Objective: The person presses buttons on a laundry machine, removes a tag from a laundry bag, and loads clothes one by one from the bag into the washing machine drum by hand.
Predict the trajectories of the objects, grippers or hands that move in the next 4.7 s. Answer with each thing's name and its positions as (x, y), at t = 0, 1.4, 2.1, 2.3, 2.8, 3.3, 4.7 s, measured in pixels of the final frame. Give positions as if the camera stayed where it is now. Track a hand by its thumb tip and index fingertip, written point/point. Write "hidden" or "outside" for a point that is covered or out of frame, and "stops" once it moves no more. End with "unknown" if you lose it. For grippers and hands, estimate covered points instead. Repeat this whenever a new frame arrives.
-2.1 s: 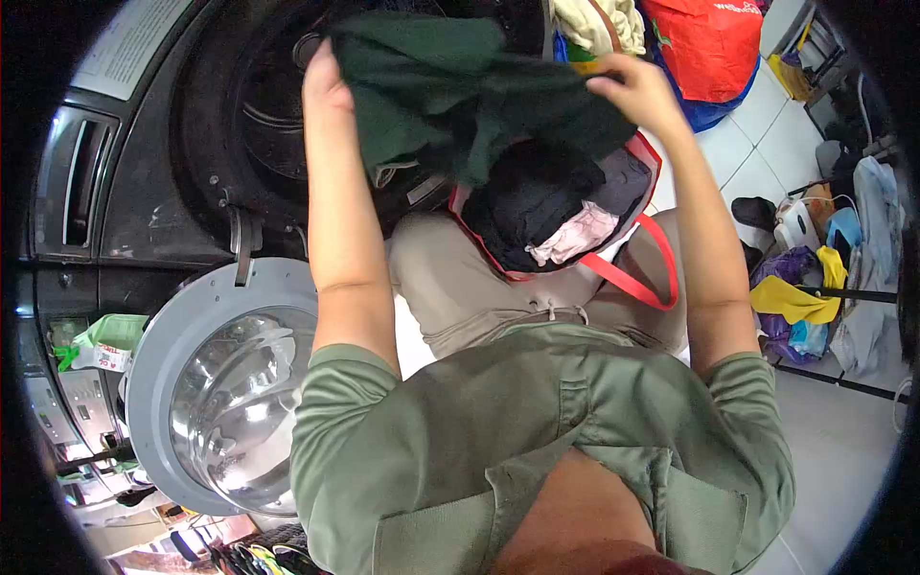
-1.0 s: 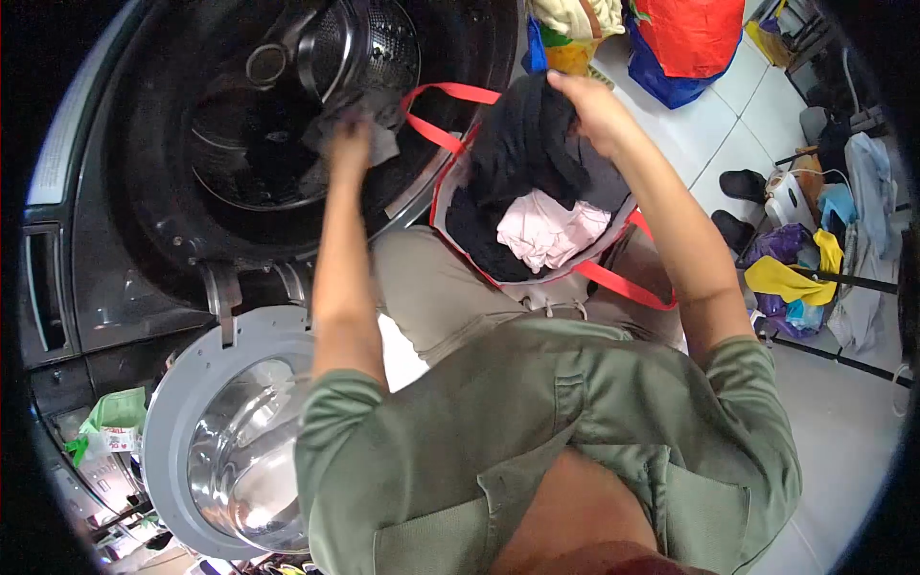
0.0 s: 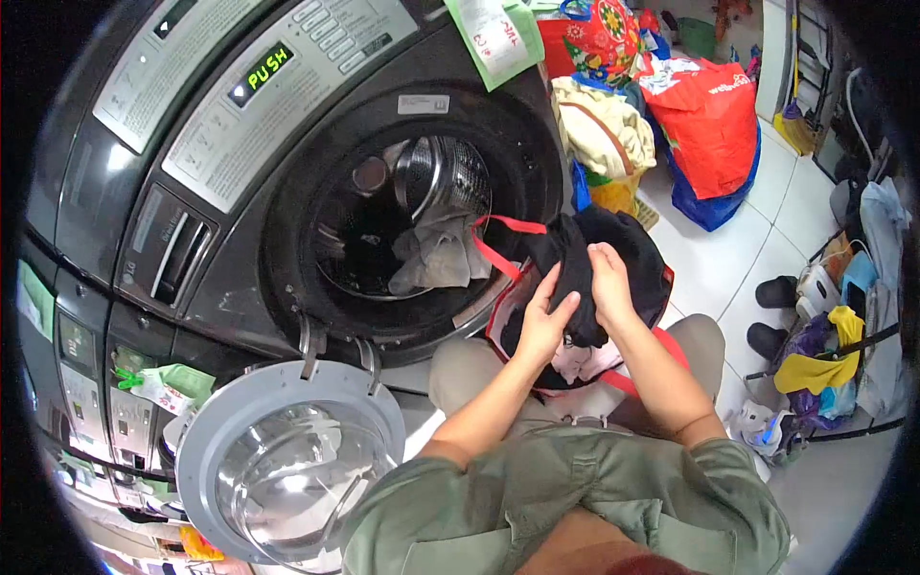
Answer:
black garment: (597, 266) (560, 281) (580, 331) (455, 245) hidden hidden hidden
charcoal gray garment: (623, 297) (623, 297) (623, 297) (623, 297) (578, 258) (507, 227) hidden
pale pink garment: (582, 359) (582, 359) (582, 359) (582, 359) (582, 359) (582, 359) (556, 298)
left hand: (579, 299)/(562, 263) (407, 291)/(458, 269) (560, 331)/(574, 321) (388, 218)/(395, 214) (575, 303)/(549, 256) (437, 213)/(463, 193) (465, 212)/(466, 203)
right hand: (585, 247)/(579, 255) (651, 221)/(640, 214) (546, 409)/(544, 375) (588, 298)/(589, 288) (604, 228)/(605, 234) (604, 141)/(596, 145) (637, 271)/(636, 271)

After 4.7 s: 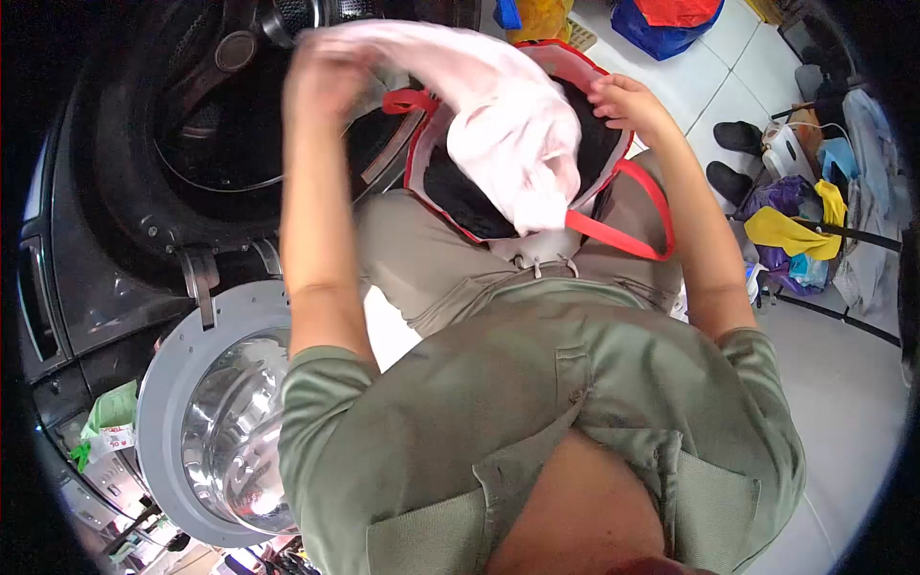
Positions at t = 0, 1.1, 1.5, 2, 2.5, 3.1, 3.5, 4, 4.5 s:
pale pink garment: (496, 122) (281, 115) stops
large black garment: (460, 194) (563, 111) (429, 145) (457, 148) (467, 109) (479, 136) (443, 71) (418, 105) (363, 89)
left hand: (342, 37)/(342, 27) (427, 2)/(434, 1) (361, 142)/(343, 138) (425, 183)/(395, 158) (307, 114)/(348, 96) (486, 140)/(465, 125) (291, 154)/(321, 119) (353, 119)/(380, 115) (254, 82)/(254, 94)
right hand: (596, 88)/(592, 88) outside (523, 216)/(521, 198) (433, 69)/(429, 100) outside (501, 95)/(485, 98) (608, 30)/(571, 32) (536, 53)/(526, 62) (494, 131)/(478, 113)

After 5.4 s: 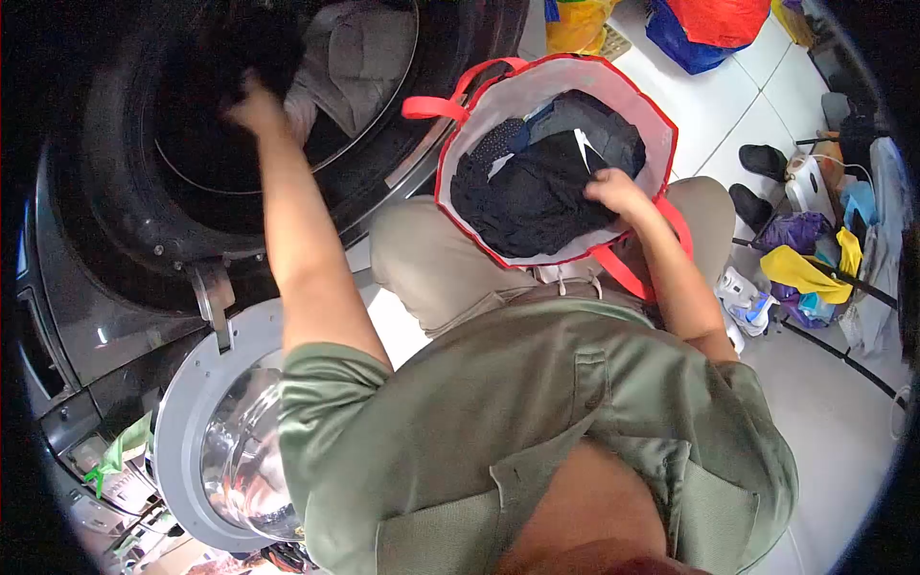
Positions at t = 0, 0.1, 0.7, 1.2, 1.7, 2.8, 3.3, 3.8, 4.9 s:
large black garment: (252, 57) (228, 101) (228, 101) hidden hidden hidden hidden hidden hidden
black garment with white band: (549, 184) (553, 185) (498, 120) (327, 88) (242, 106) hidden hidden hidden hidden
small dark navy garment: (553, 119) (553, 119) (530, 135) (509, 149) (553, 127) (244, 90) hidden hidden hidden
small black garment: (486, 213) (486, 213) (486, 213) (486, 213) (486, 213) (512, 217) (479, 105) hidden hidden
light blue-gray garment: hidden hidden (560, 236) (560, 236) (560, 236) (560, 236) (560, 236) (560, 236) (586, 237)
left hand: (253, 71)/(240, 78) (414, 87)/(389, 55) (396, 51)/(458, 49) (252, 93)/(267, 68) (524, 182)/(521, 146) (300, 66)/(271, 62) (432, 81)/(476, 69) (455, 148)/(427, 89) (493, 114)/(500, 109)
right hand: (583, 195)/(591, 188) (573, 147)/(563, 147) (560, 108)/(546, 88) (530, 121)/(518, 120) (600, 70)/(596, 86) (524, 218)/(529, 194) (517, 85)/(489, 69) (468, 155)/(461, 140) (620, 81)/(591, 63)

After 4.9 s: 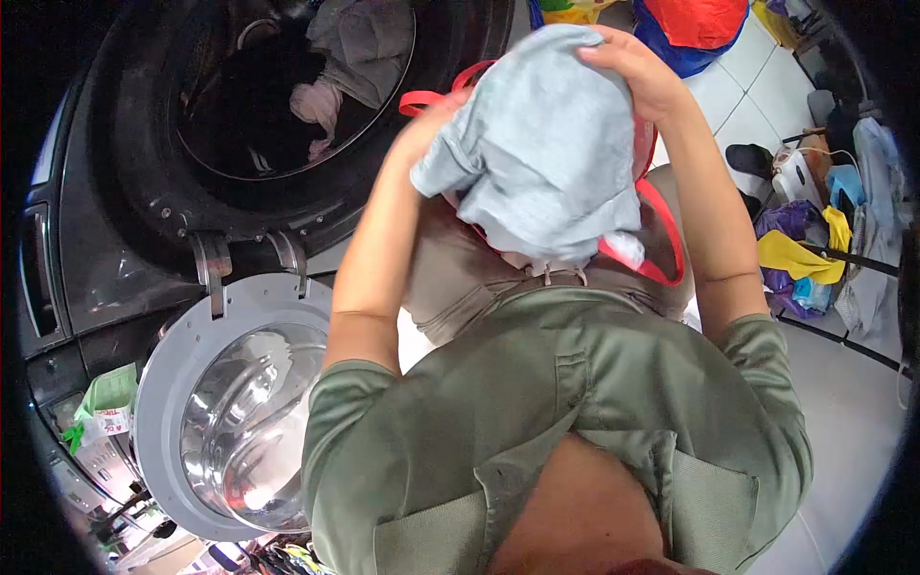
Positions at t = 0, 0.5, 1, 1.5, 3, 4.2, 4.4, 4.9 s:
light blue-gray garment: (539, 144) (381, 71) (456, 93) (263, 135) (263, 135) (263, 135) (263, 135) hidden
dark gray-green garment: (568, 155) (568, 155) (568, 155) (567, 142) (273, 68) (273, 68) (273, 68) hidden
large navy blue garment: hidden (537, 170) (537, 170) (537, 170) (567, 142) (537, 152) (550, 148) (581, 10)
left hand: (477, 98)/(484, 96) (255, 51)/(281, 39) (427, 98)/(438, 92) (422, 95)/(423, 92) (347, 97)/(328, 89) (518, 99)/(522, 78) (550, 127)/(539, 109) unknown
right hand: (580, 55)/(557, 45) (609, 48)/(605, 49) (452, 129)/(440, 125) (581, 172)/(587, 158) (564, 193)/(577, 172) (553, 108)/(549, 95) (580, 85)/(558, 86) unknown

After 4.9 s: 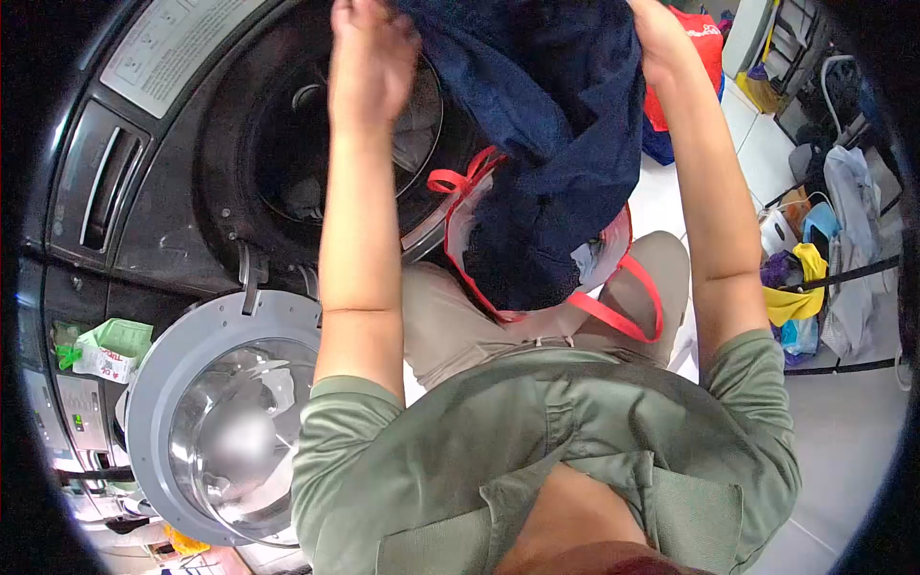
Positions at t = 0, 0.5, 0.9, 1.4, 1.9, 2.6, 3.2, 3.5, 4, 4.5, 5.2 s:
large navy blue garment: (546, 101) (512, 126) (532, 103) (392, 144) (339, 128) (339, 128) (339, 128) (339, 128) hidden hidden hidden
black polka-dot garment: (517, 280) (517, 280) (517, 280) (517, 280) (516, 222) (474, 188) (352, 219) (504, 231) (326, 136) hidden hidden
blue-gray garment with neon trim: (592, 259) (592, 259) (592, 259) (592, 259) (592, 259) (592, 259) (592, 259) (569, 230) (552, 211) (502, 215) (337, 171)
light gray printed garment: hidden hidden hidden hidden hidden hidden (516, 242) (516, 242) (516, 242) (516, 242) (527, 218)
left hand: (376, 10)/outside (376, 46)/(391, 44) (458, 120)/(457, 66) (315, 128)/(321, 123) (510, 243)/(499, 202) (427, 172)/(437, 172) (361, 155)/(375, 152) (479, 187)/(485, 188) (343, 145)/(350, 144) (493, 252)/(494, 241) (469, 236)/(471, 214)
right hand: outside (642, 32)/(633, 13) (593, 41)/(581, 40) (577, 165)/(568, 166) (525, 244)/(534, 252) (546, 202)/(540, 198) (529, 201)/(520, 201) (529, 162)/(511, 164) (558, 242)/(567, 231) (468, 245)/(463, 246) (497, 249)/(499, 243)

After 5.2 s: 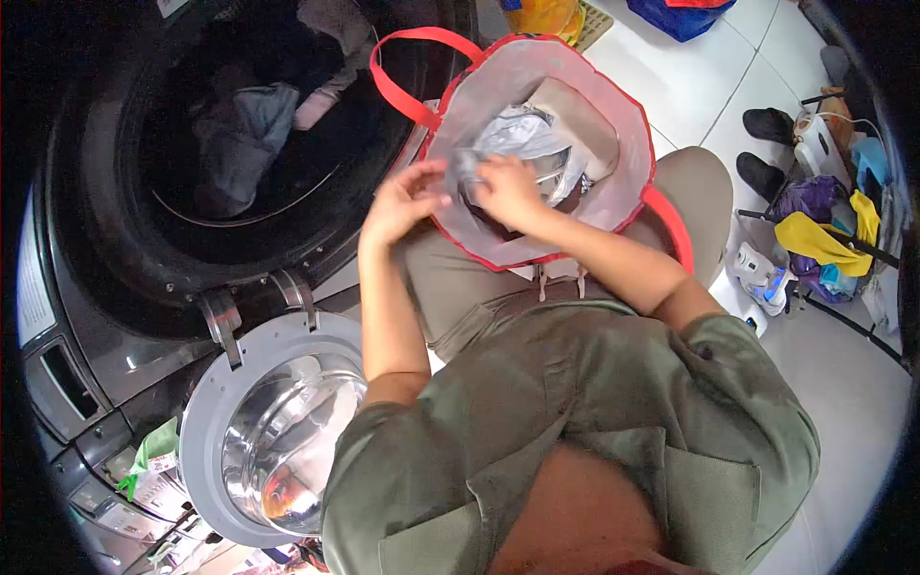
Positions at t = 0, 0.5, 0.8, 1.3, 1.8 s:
light gray printed garment: (515, 148) (318, 124) (285, 96) stops
beige folded garment: (578, 122) (578, 122) (564, 119) (561, 112) (537, 158)
left hand: (442, 194)/(438, 161) (203, 155)/(210, 132) (280, 151)/(274, 146) (448, 175)/(453, 166) (469, 144)/(490, 152)
right hand: (484, 193)/(485, 183) (468, 191)/(463, 185) (578, 156)/(586, 152) (566, 146)/(573, 140) (572, 110)/(544, 114)

